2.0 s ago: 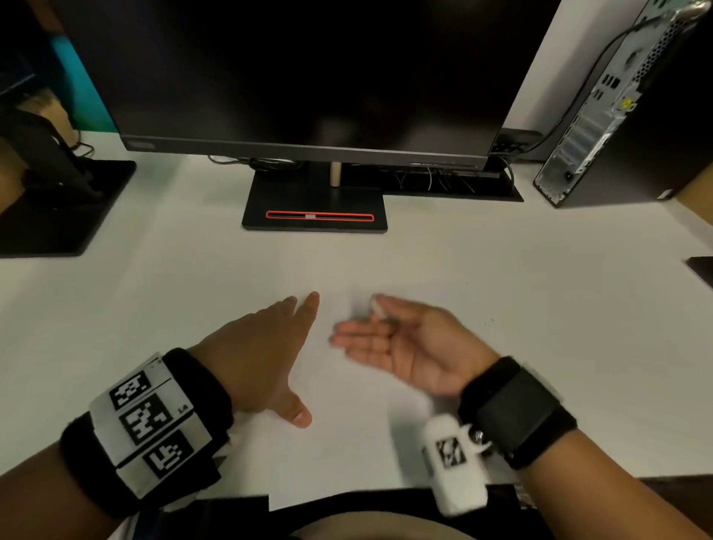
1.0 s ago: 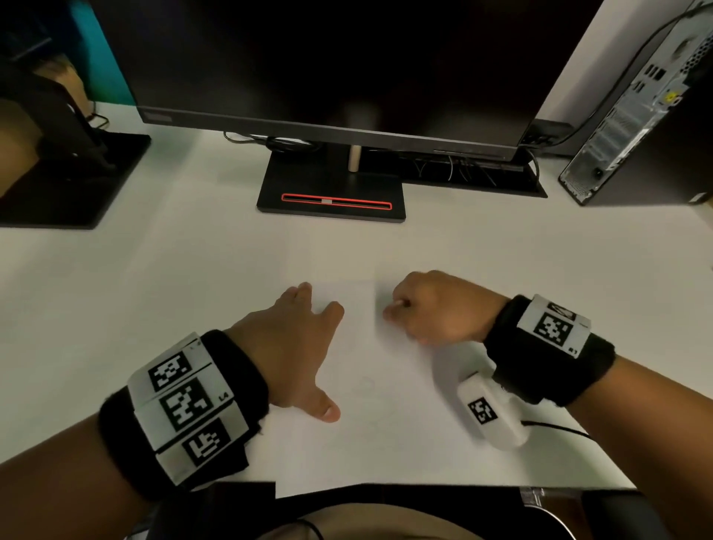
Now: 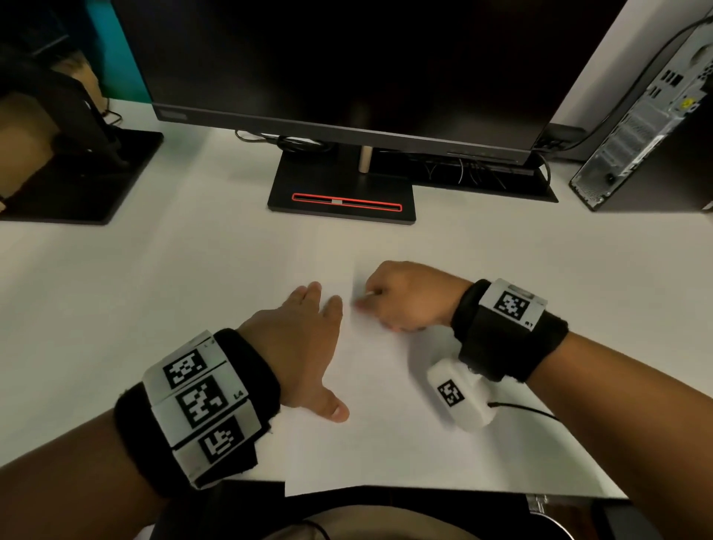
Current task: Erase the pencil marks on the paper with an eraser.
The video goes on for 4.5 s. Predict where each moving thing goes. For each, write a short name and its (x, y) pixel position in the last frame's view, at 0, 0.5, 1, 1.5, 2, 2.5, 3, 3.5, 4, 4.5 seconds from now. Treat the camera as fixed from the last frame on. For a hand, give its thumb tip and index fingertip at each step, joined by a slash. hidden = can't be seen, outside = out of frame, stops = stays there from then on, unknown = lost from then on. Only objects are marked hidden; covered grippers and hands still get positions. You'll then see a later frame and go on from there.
small white eraser: hidden hidden hidden hidden hidden (479, 269) (436, 343) (418, 362) (418, 343) (418, 329)
left hand: (347, 414)/(337, 293) (349, 415)/(338, 293) (348, 415)/(338, 294) (348, 415)/(338, 294) (351, 414)/(329, 281) (351, 413)/(348, 287) (362, 439)/(382, 323) (359, 441)/(380, 315) stops
right hand: (355, 297)/(385, 324) (376, 302)/(404, 324) (380, 286)/(402, 312) (404, 296)/(426, 318) (452, 252)/(438, 258) (475, 268)/(470, 280) (437, 347)/(447, 353) (415, 365)/(429, 368) (416, 344)/(430, 349) (415, 333)/(430, 339)

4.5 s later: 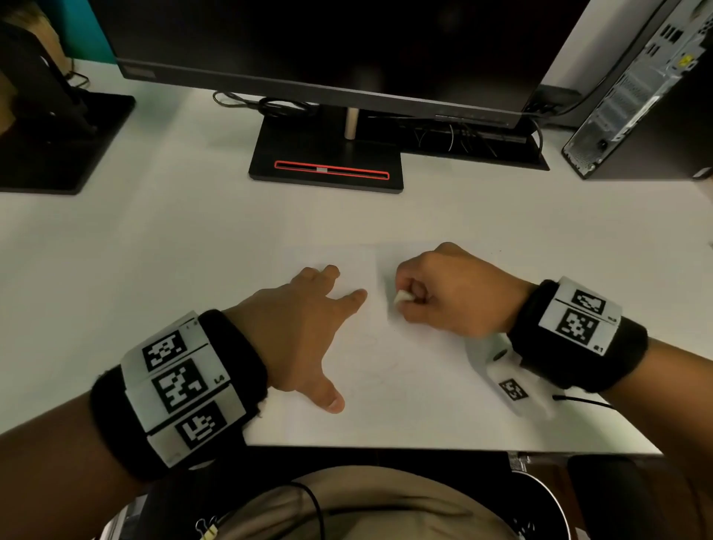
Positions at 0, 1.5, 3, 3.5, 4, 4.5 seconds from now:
small white eraser: (403, 297) (408, 310) (411, 378) (418, 375) (422, 359) (415, 352)
white sheet of paper: (389, 338) (389, 338) (402, 328) stops
left hand: (344, 408)/(364, 285) (347, 403)/(366, 284) (358, 401)/(365, 284) stops
right hand: (400, 301)/(415, 306) (403, 313)/(423, 316) (404, 379)/(428, 384) (411, 373)/(437, 379) (414, 359)/(439, 365) (409, 354)/(435, 360)

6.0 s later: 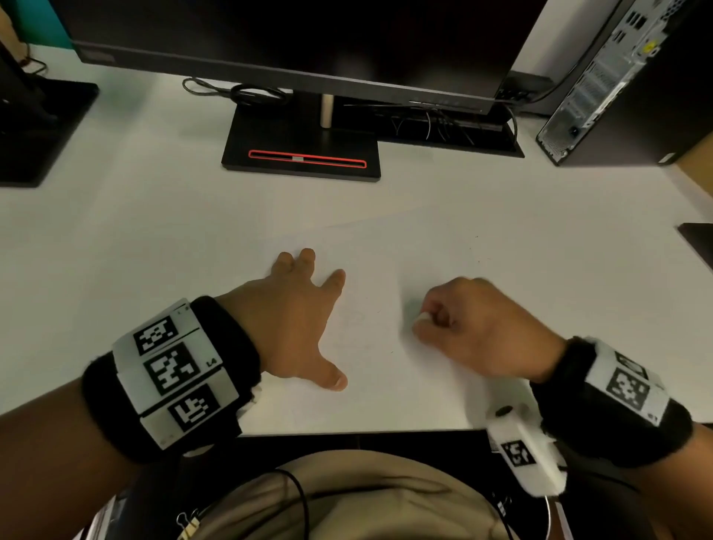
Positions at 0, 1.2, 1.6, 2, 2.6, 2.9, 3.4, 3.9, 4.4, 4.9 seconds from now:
small white eraser: (422, 318) (346, 350) (463, 301) (566, 258) (439, 228) (420, 234) (417, 346) (412, 338) (406, 340) (399, 342)
white sheet of paper: (379, 310) (379, 310) (379, 310) (379, 310) (393, 331) (395, 329) (409, 320) (406, 306) stops
left hand: (345, 385)/(340, 270) (334, 411)/(335, 267) (336, 407)/(321, 263) (324, 399)/(319, 265) (301, 395)/(323, 264) (303, 402)/(324, 251) (335, 406)/(357, 281) (345, 402)/(379, 284) (349, 401)/(382, 290) (349, 401)/(382, 290)
right hand: (419, 323)/(445, 338) (351, 340)/(353, 345) (439, 259)/(444, 261) (559, 241)/(561, 258) (432, 227)/(432, 229) (416, 234)/(401, 234) (410, 349)/(429, 369) (397, 336)/(420, 361) (384, 343)/(412, 367) (362, 356)/(389, 379)

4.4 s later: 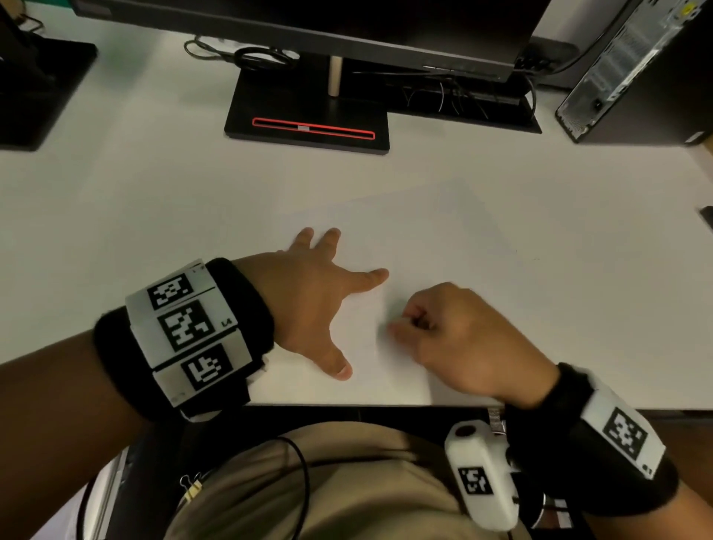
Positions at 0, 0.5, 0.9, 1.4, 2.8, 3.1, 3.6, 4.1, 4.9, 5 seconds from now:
right hand: (388, 318)/(415, 343) (365, 330)/(391, 354) (382, 316)/(417, 343) (368, 332)/(401, 358) (431, 288)/(467, 317) (424, 288)/(457, 318) (413, 289)/(447, 319) (395, 299)/(427, 324) (363, 319)/(395, 351) (379, 298)/(411, 330)

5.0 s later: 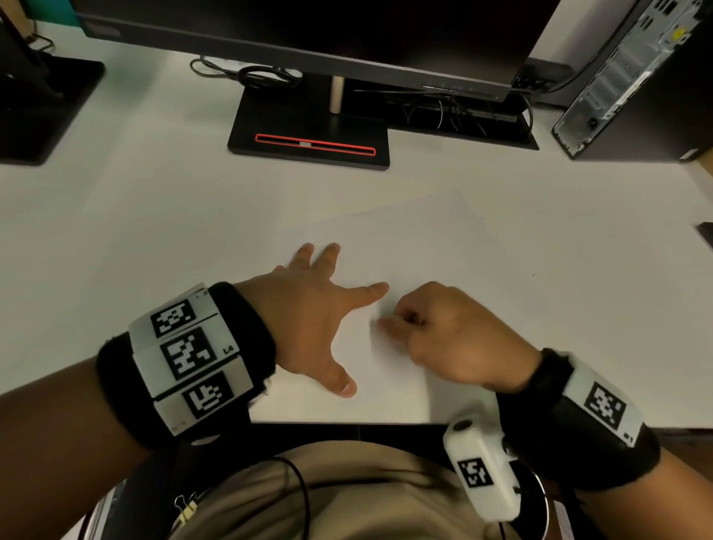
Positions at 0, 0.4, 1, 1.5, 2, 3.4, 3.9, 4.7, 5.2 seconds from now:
left hand: (356, 390)/(388, 276) (355, 390)/(389, 278) (352, 392)/(386, 272) (350, 392)/(364, 256) (350, 393)/(363, 257) (354, 394)/(353, 256) (355, 392)/(341, 254) stops
right hand: (380, 314)/(411, 346) (360, 334)/(390, 363) (353, 324)/(385, 350) (343, 324)/(381, 347) (343, 323)/(380, 347) (407, 283)/(448, 299) (395, 313)/(438, 325) (376, 308)/(417, 322) (377, 293)/(416, 307)

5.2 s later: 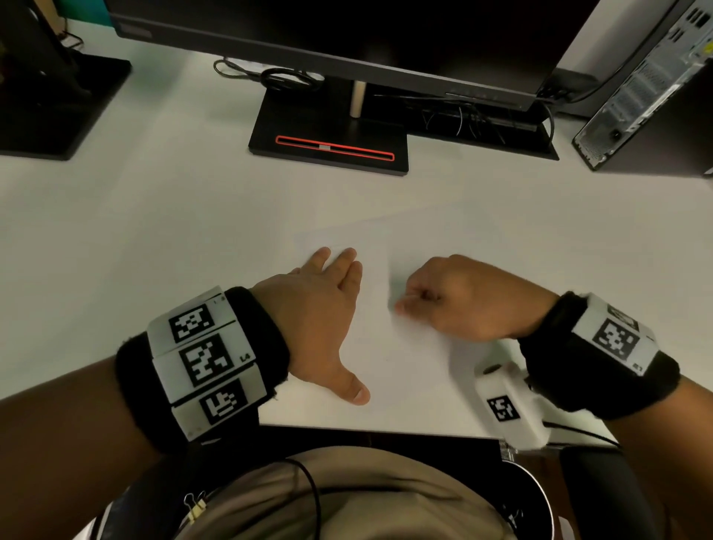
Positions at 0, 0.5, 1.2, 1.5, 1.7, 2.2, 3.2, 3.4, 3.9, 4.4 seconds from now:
small white eraser: hidden hidden (377, 316) (372, 318) hidden hidden hidden hidden hidden (364, 297)
white sheet of paper: (426, 303) (426, 303) (426, 303) (426, 303) (426, 303) (426, 303) (442, 310) stops
left hand: (367, 399)/(356, 259) (365, 400)/(356, 260) (364, 400)/(357, 261) (361, 401)/(358, 261) (362, 400)/(359, 261) (363, 399)/(360, 260) (360, 370)/(343, 247) stops
right hand: (393, 299)/(432, 315) (390, 294)/(432, 309) (366, 314)/(408, 328) (362, 314)/(403, 328) (370, 293)/(410, 309) (370, 286)/(408, 309) (366, 300)/(398, 326) (364, 295)/(396, 317) (366, 282)/(401, 303) (357, 302)/(385, 308)

